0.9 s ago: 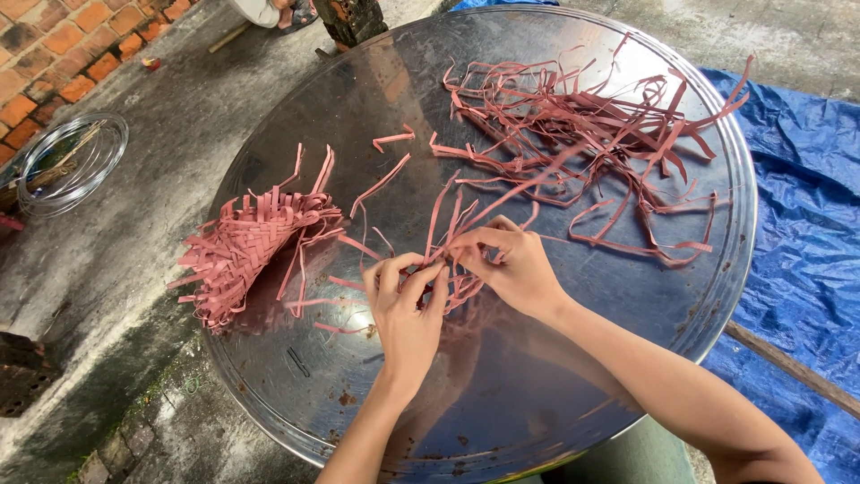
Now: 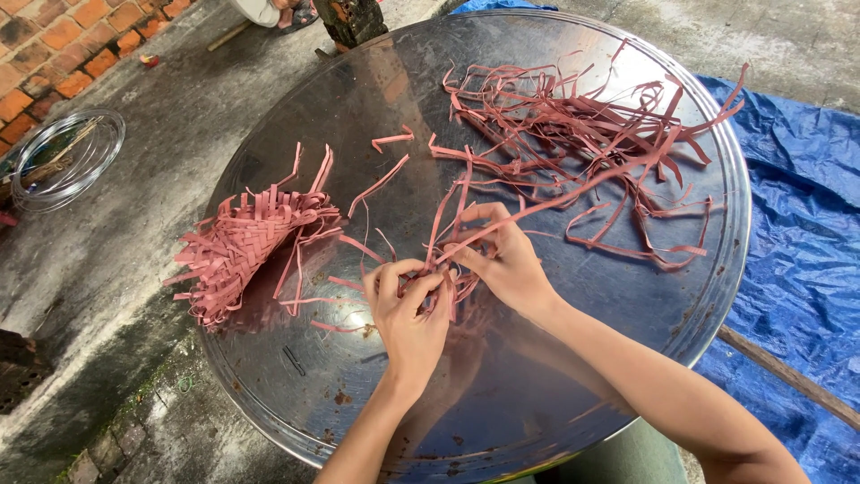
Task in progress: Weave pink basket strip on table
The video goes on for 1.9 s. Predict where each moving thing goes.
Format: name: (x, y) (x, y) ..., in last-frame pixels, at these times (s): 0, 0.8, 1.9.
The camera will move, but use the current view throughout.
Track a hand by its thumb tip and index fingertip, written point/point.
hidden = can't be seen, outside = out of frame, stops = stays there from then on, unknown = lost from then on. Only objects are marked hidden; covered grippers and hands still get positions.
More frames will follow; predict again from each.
partly woven bunch of pink strips: (445, 272) (436, 271) (425, 278)
left hand: (449, 269)/(446, 283) (433, 266)/(430, 272) (436, 273)/(423, 282)
right hand: (445, 248)/(459, 223) (440, 272)/(445, 261) (437, 274)/(430, 269)

